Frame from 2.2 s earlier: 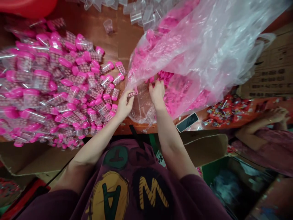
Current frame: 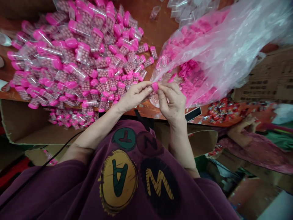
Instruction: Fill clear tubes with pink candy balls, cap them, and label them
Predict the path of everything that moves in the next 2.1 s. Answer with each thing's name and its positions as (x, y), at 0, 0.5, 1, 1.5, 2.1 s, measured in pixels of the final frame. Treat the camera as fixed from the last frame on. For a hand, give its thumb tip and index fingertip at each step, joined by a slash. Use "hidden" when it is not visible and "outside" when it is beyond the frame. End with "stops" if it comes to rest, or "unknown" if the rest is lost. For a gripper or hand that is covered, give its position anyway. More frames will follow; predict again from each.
clear tube of pink candy balls: (151, 89) (149, 92) (152, 106) (147, 93) (138, 91)
pink plastic cap: (155, 87) (153, 90) (156, 106) (150, 92) (141, 86)
left hand: (156, 88)/(156, 89) (155, 91)/(154, 93) (154, 105)/(153, 106) (150, 93)/(149, 96) (142, 98)/(141, 100)
right hand: (159, 92)/(151, 85) (189, 77)/(163, 70) (163, 75)/(143, 84) (161, 85)/(158, 77) (136, 104)/(137, 97)

